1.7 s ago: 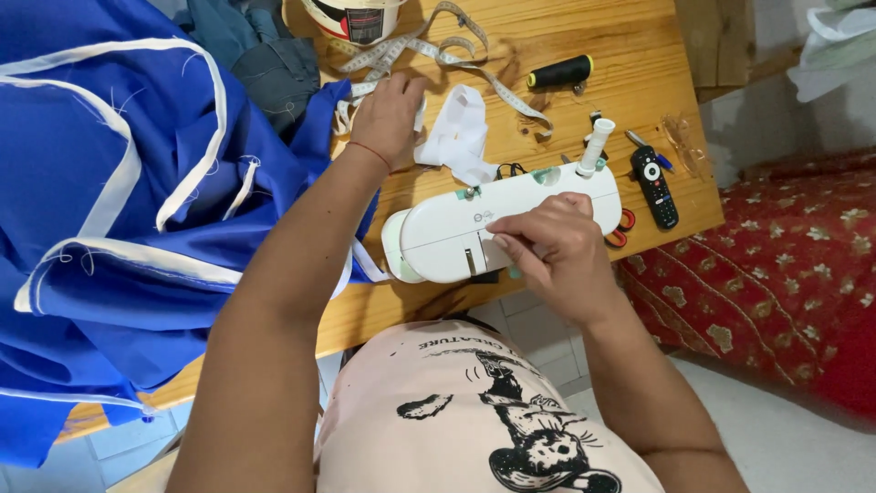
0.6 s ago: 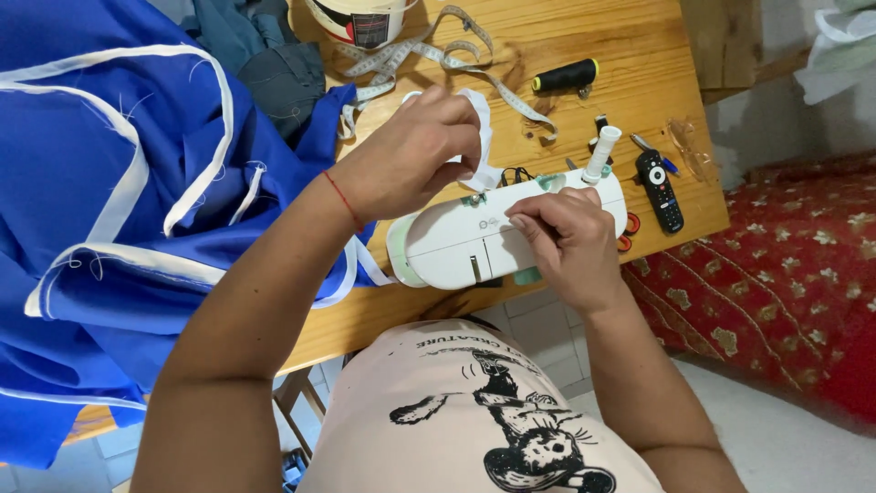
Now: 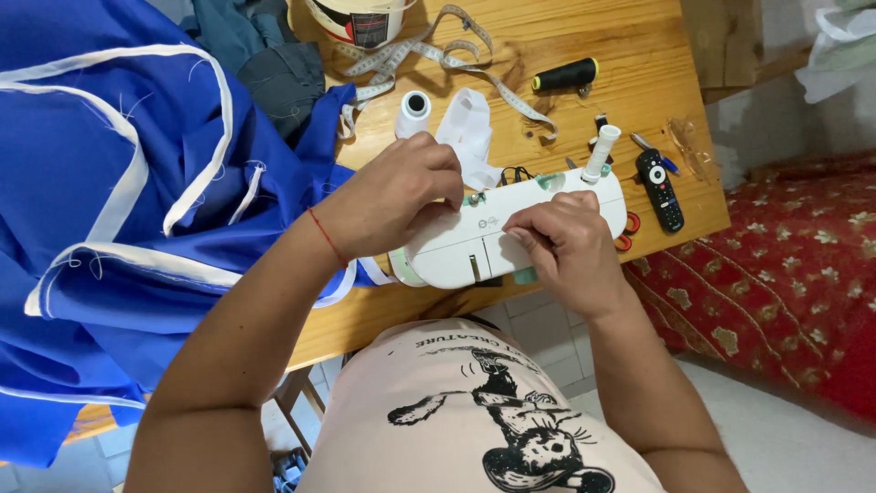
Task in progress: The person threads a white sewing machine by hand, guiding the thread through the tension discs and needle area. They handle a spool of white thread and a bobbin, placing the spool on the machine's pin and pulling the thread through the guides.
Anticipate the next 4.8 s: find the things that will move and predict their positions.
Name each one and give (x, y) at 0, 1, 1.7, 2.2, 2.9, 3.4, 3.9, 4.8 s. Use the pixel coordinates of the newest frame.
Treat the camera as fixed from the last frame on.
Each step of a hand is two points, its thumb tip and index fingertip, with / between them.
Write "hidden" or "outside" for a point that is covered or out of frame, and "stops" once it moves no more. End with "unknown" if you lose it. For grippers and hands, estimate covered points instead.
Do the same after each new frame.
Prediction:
strand of white thread: (482, 222) (487, 237) (504, 200) (505, 200) (521, 185) (570, 274) (624, 294) (600, 331)
left hand: (455, 212)/(449, 211) (505, 278)/(503, 271) (462, 187)/(489, 183) (485, 172)/(487, 181) (482, 142)/(502, 139) (543, 269)/(576, 262) (611, 253)/(620, 277) (611, 401)/(609, 384)
right hand: (509, 220)/(510, 225) (488, 213)/(493, 219) (526, 208)/(532, 216) (536, 213)/(545, 224) (543, 224)/(548, 223) (539, 350)/(536, 329) (568, 381)/(570, 350) (561, 350)/(547, 312)

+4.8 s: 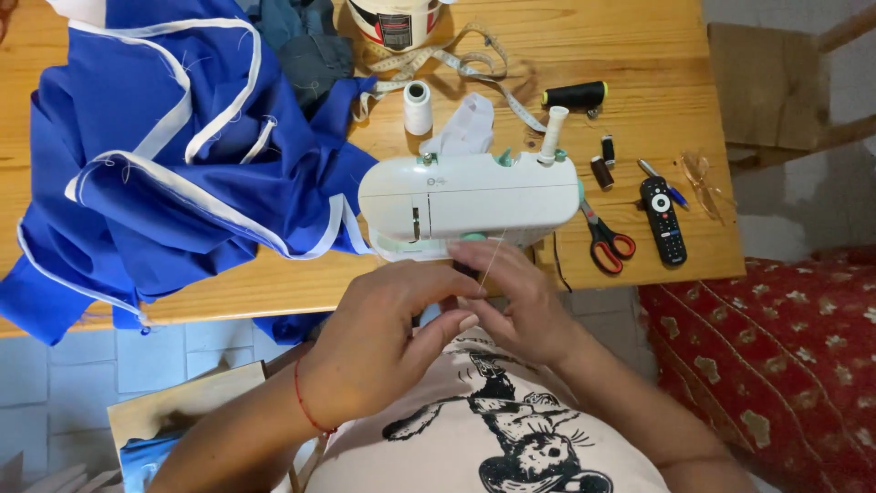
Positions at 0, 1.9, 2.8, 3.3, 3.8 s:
strand of white thread: (489, 267) (549, 259) (514, 245) (528, 265) (530, 247)
left hand: (468, 317)/(474, 305) (445, 140)/(439, 143) (458, 120)/(457, 131) (478, 120)/(482, 116) (413, 148)/(455, 151)
right hand: (463, 293)/(454, 251) (543, 376)/(559, 383) (494, 339)/(495, 352) (496, 408)/(504, 385) (486, 353)/(460, 362)

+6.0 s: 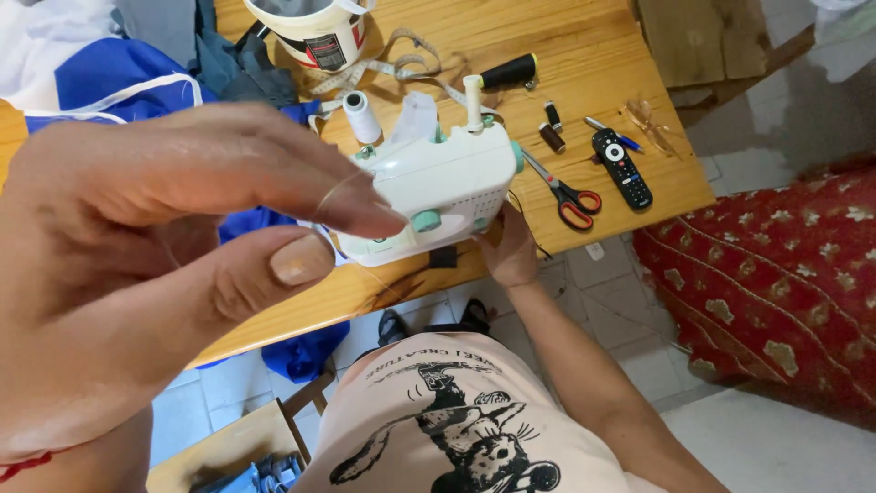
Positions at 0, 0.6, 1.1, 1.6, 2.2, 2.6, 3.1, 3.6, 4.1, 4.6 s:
strand of white thread: hidden hidden (369, 150) (457, 164) (446, 193) (435, 186) (410, 148) (404, 142) (431, 144) (444, 134)
right hand: (472, 231)/(491, 205) (470, 233)/(489, 206) (472, 232)/(490, 209) (489, 243)/(499, 230) (433, 213)/(417, 220) (498, 162)/(483, 154) (444, 106)/(429, 87) (446, 82)/(434, 52) (433, 163)/(420, 128) (435, 154)/(425, 140)

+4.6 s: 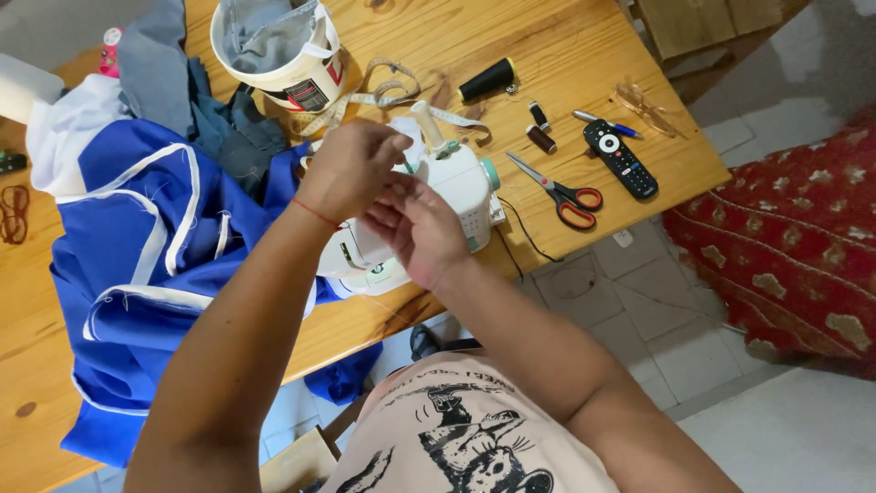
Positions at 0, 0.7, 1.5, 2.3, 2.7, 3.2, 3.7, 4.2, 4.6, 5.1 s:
slim white thread spool: (427, 126) (383, 156) (323, 198) (97, 177) (186, 202) (164, 195) (136, 163) (307, 115) (417, 93) (422, 126)
strand of white thread: (401, 164) (420, 204) hidden (233, 339) (216, 278) (199, 219) (197, 221) hidden hidden hidden
left hand: (395, 144)/(406, 146) (414, 202)/(431, 167) (321, 210)/(342, 195) (97, 202)/(167, 179) (215, 215)/(178, 180) (177, 219)/(154, 197) (130, 163)/(132, 150) (316, 107)/(294, 101) (414, 137)/(402, 103) (372, 174)/(380, 165)
right hand: (395, 185)/(383, 173) (402, 234)/(393, 208) (448, 292)/(474, 248) (351, 193)/(333, 174) (231, 230)/(225, 205) (199, 228)/(205, 227) (238, 247)/(230, 242) (325, 121)/(328, 80) (413, 109)/(408, 90) (425, 147)/(418, 135)

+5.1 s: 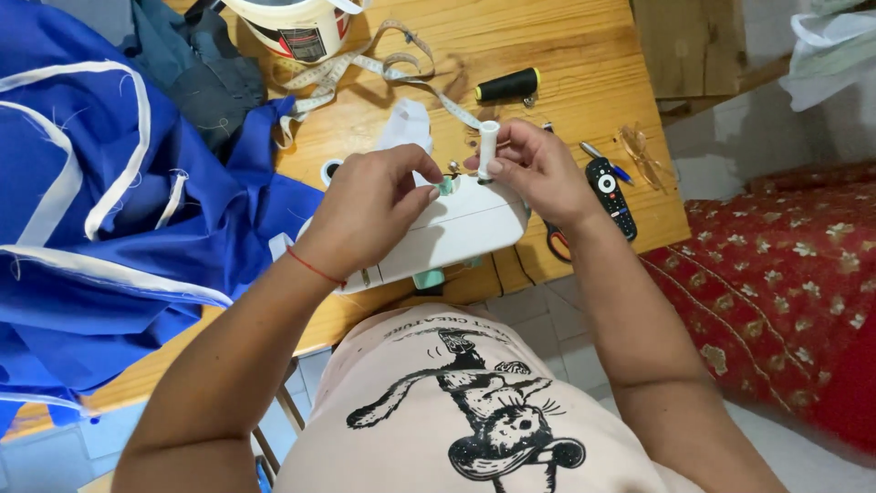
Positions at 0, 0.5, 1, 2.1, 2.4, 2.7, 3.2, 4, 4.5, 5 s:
strand of white thread: hidden hidden (438, 214) (391, 204) (388, 203) (379, 203) (387, 213) (367, 246) (349, 275) (322, 323)
left hand: (426, 193)/(435, 183) (411, 213)/(421, 184) (394, 235)/(402, 245) (352, 188)/(380, 184) (368, 187)/(373, 184) (361, 172)/(363, 169) (376, 168)/(376, 171) (342, 245)/(344, 253) (331, 281)/(342, 282) (312, 365)/(313, 370)
right hand: (483, 172)/(476, 155) (510, 160)/(501, 110) (559, 218)/(556, 211) (422, 203)/(411, 210) (410, 224)/(405, 216) (409, 227)/(394, 231) (421, 237)/(401, 245) (422, 238)/(408, 214) (428, 242)/(422, 199) (460, 249)/(464, 229)

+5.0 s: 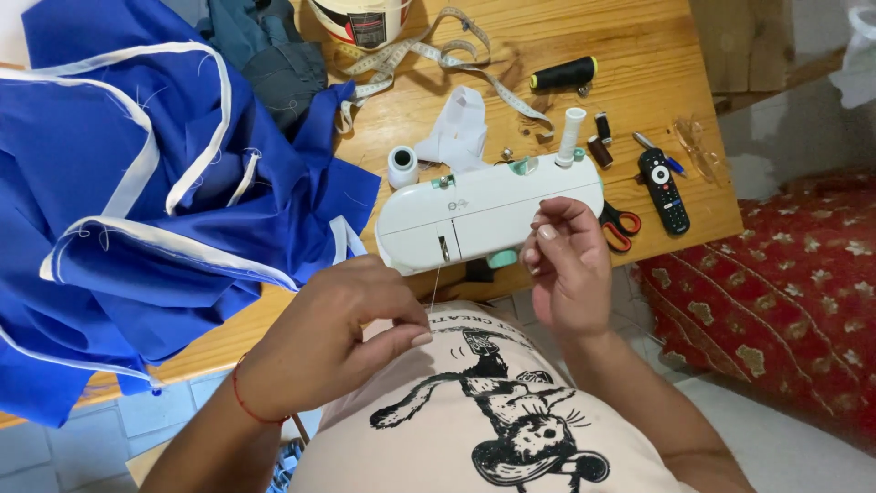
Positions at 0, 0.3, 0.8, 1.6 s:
strand of white thread: (435, 289) (419, 294) (440, 240) (443, 210)
left hand: (429, 328)/(424, 335) (399, 349)/(426, 326) (388, 278)/(413, 256) (423, 160)/(434, 153)
right hand: (542, 229)/(546, 210) (520, 249)/(519, 234) (477, 204)/(480, 202) (457, 269)/(453, 268)

